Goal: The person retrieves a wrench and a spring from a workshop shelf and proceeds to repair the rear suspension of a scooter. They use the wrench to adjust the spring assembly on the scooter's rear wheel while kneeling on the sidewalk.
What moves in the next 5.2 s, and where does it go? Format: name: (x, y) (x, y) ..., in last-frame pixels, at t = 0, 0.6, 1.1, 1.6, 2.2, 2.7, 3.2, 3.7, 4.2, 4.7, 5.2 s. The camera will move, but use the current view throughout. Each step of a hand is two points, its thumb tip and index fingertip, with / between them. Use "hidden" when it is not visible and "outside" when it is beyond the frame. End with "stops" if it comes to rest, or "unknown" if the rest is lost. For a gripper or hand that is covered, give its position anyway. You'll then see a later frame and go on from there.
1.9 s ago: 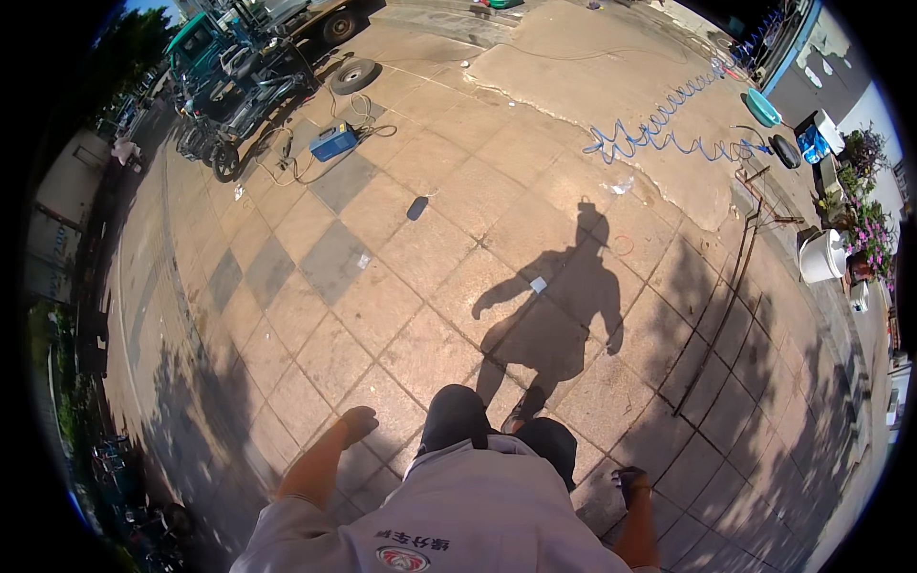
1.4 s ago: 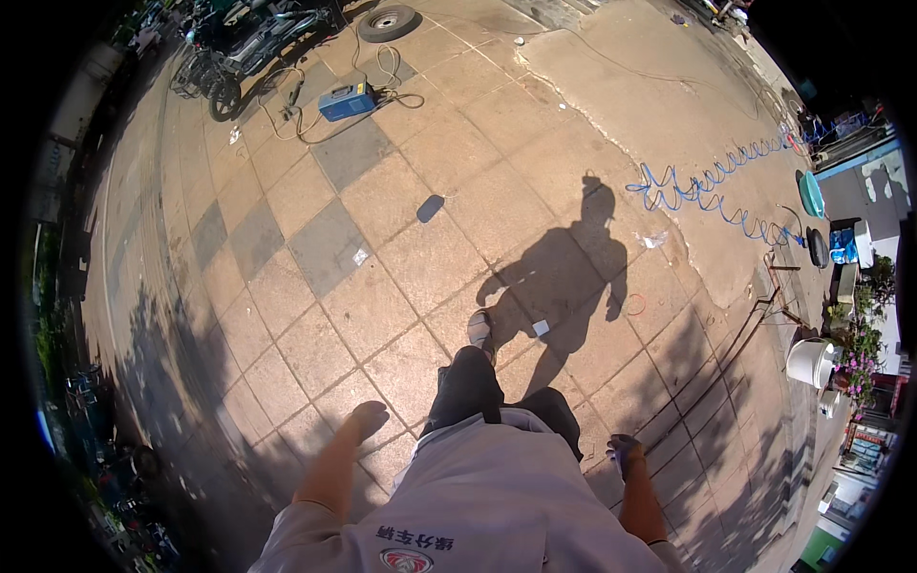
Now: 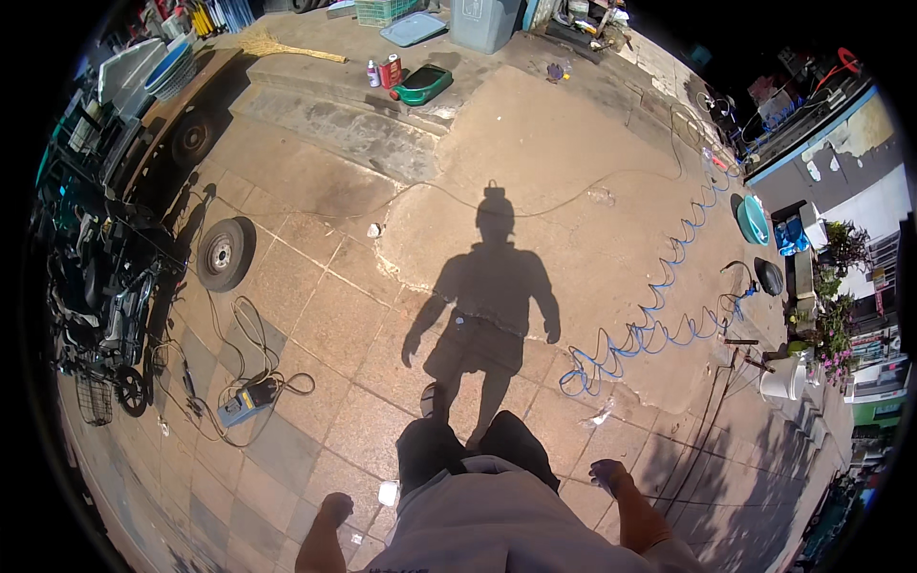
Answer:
thin black cable tie: hidden hidden hidden hidden hidden hidden hidden hidden hidden (678, 18) (621, 120)
left hand: (352, 514)/(348, 512) (416, 223)/(413, 230) (451, 162)/(445, 170) (540, 26)/(531, 28) outside (562, 10)/(562, 8) (559, 12)/(556, 9) (564, 7)/(559, 1) (598, 4)/(600, 0) (665, 0)/(678, 13) (670, 76)/(676, 98)
right hand: (591, 472)/(588, 471) (584, 254)/(580, 258) (637, 169)/(633, 176) (657, 162)/(652, 164) (677, 89)/(675, 93) (668, 55)/(666, 62) (671, 52)/(670, 59) (671, 49)/(669, 55) (650, 42)/(647, 49) (666, 12)/(671, 22) (625, 121)/(623, 134)

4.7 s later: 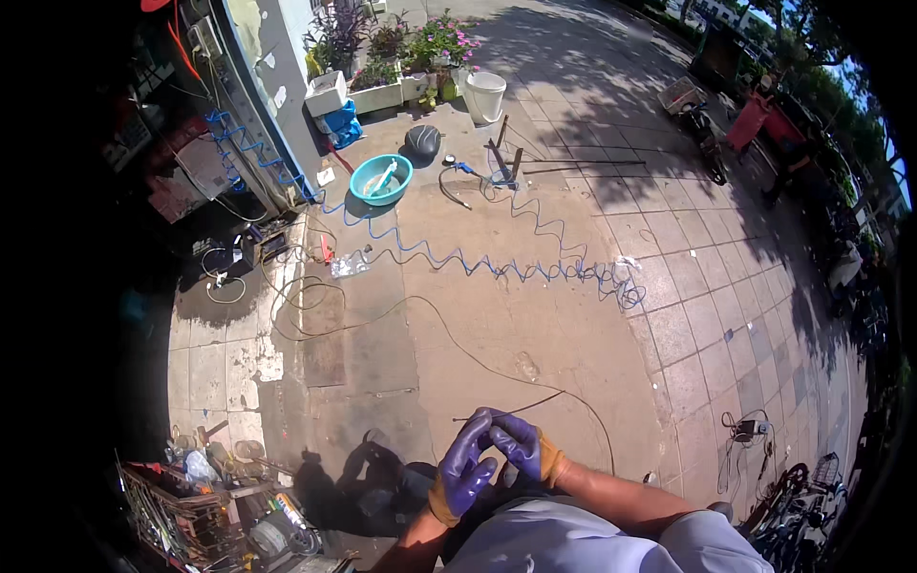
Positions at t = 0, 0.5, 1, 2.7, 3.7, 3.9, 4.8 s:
thin black cable tie: (507, 413) (692, 375) hidden hidden (788, 178) (779, 164) (765, 150)
left hand: (495, 463)/(487, 419) (668, 361)/(667, 343) (693, 251)/(689, 245) (766, 176)/(763, 176) (761, 163)/(760, 165) (769, 154)/(768, 155) (765, 149)/(765, 150)
right hand: (496, 441)/(484, 418) (698, 370)/(694, 367) (688, 442)/(687, 453) (794, 265)/(794, 269) (788, 177)/(786, 177) (781, 165)/(778, 164) (768, 153)/(765, 150)

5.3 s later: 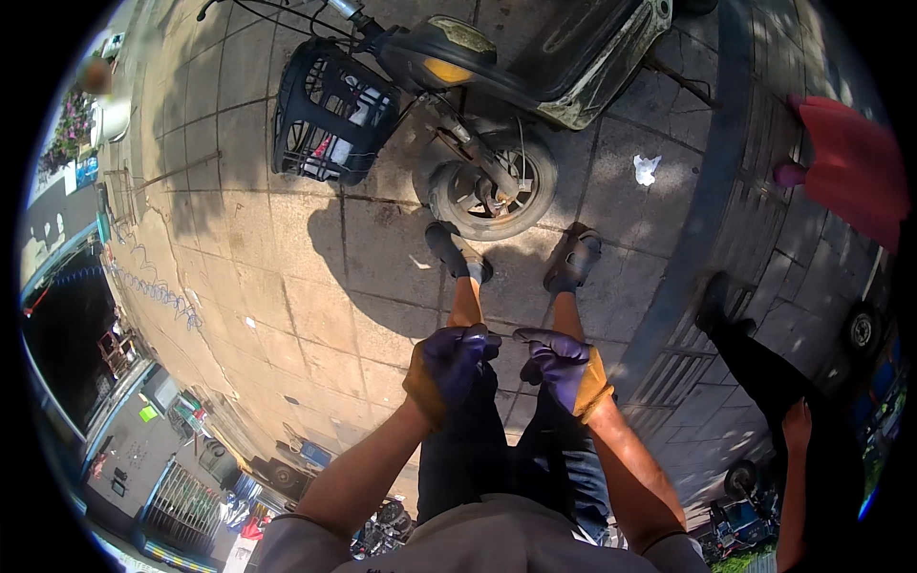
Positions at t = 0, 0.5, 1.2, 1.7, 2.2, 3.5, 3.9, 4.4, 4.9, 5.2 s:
thin black cable tie: (507, 337) (491, 315) (503, 114) (363, 29) hidden hidden hidden hidden hidden hidden
left hand: (478, 338)/(487, 339) (457, 330)/(465, 324) (381, 222)/(374, 195) (302, 85)/(306, 74) (376, 49)/(361, 53) (409, 89)/(401, 79) (400, 51)/(403, 46) (374, 35)/(362, 41) (377, 42)/(360, 50) (382, 50)/(365, 40)
right hand: (538, 358)/(522, 341) (537, 342)/(515, 315) (638, 172)/(621, 157) outside (376, 6)/(377, 7) (381, 32)/(386, 34) (398, 36)/(399, 35) (372, 18)/(381, 24) (375, 20)/(384, 25) (376, 36)/(390, 38)

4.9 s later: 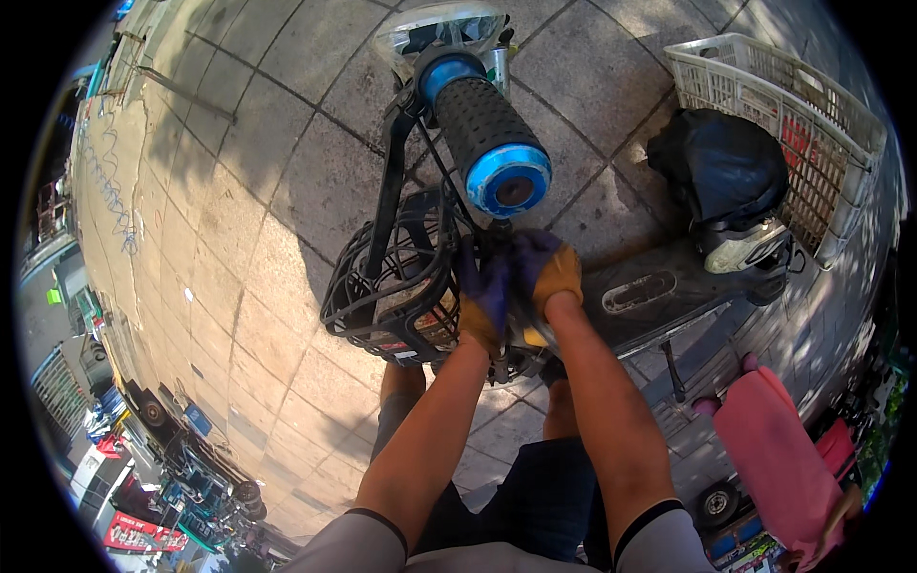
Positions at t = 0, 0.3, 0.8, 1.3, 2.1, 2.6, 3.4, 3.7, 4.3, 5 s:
left hand: (505, 265)/(478, 236) (507, 293)/(498, 259) (485, 309)/(499, 276) (508, 282)/(513, 271) (496, 257)/(499, 235) (501, 253)/(498, 239) (501, 252)/(500, 237) (502, 253)/(501, 234) (501, 254)/(504, 235) (498, 267)/(500, 237)
right hand: (521, 239)/(520, 237) (506, 243)/(512, 243) (512, 253)/(511, 253) (515, 248)/(510, 253) (520, 250)/(511, 248) (522, 241)/(514, 250) (513, 243)/(504, 251) stops

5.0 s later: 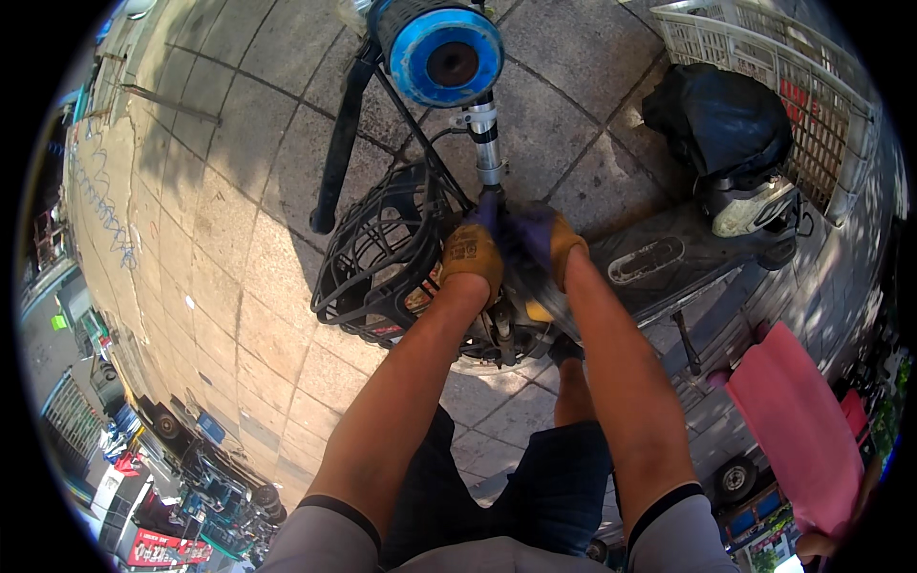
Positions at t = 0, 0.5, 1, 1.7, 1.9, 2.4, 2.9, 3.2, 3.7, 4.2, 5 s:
left hand: (494, 238)/(494, 207) (505, 228)/(504, 199) (497, 287)/(500, 252) (508, 266)/(496, 230) (523, 255)/(512, 218) (504, 232)/(514, 234) (504, 212)/(514, 219) (508, 277)/(517, 280) (371, 407)/(371, 401) (502, 494)/(520, 470) (332, 508)/(333, 496)
right hand: (507, 217)/(505, 227) (505, 224)/(507, 223) (524, 209)/(506, 207) (529, 220)/(522, 231) (523, 233)/(513, 234) (521, 238)/(511, 237) (513, 247)/(501, 240) (595, 322)/(579, 306) (655, 442)/(647, 432) (579, 493)/(570, 488) (561, 510)/(554, 505)

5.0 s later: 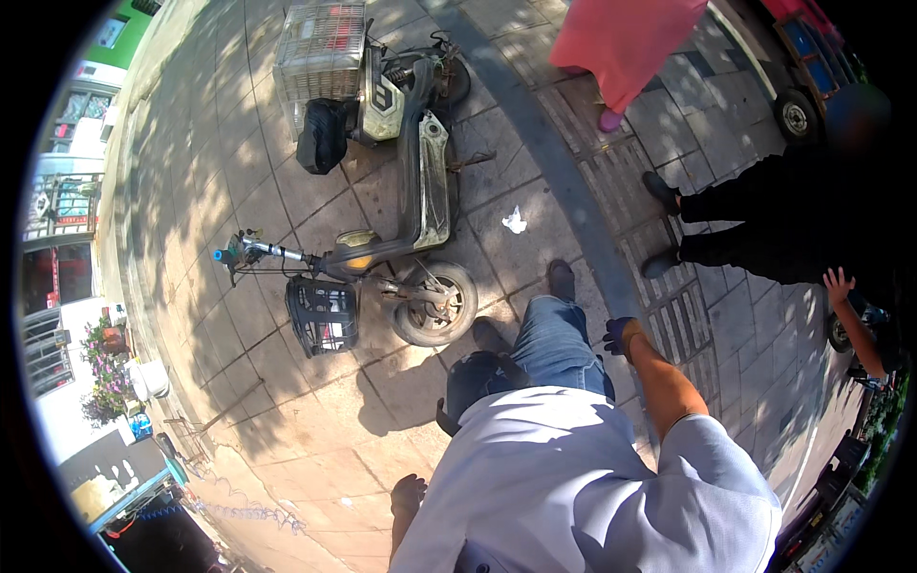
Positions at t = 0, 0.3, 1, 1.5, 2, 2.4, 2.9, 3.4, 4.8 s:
left hand: (413, 478)/(416, 473) (414, 416)/(413, 409) (464, 413)/(464, 406) (432, 369)/(433, 362) (496, 381)/(493, 372) (491, 373)/(488, 363) (476, 373)/(469, 369) (499, 409)/(496, 397) (516, 494)/(510, 487)
right hand: (609, 323)/(601, 328) (653, 355)/(648, 360) (665, 288)/(659, 295) (658, 287)/(655, 294) (663, 240)/(661, 241) (664, 236)/(660, 242) (652, 229)/(648, 236) (651, 238)/(647, 244) (658, 301)/(650, 304)

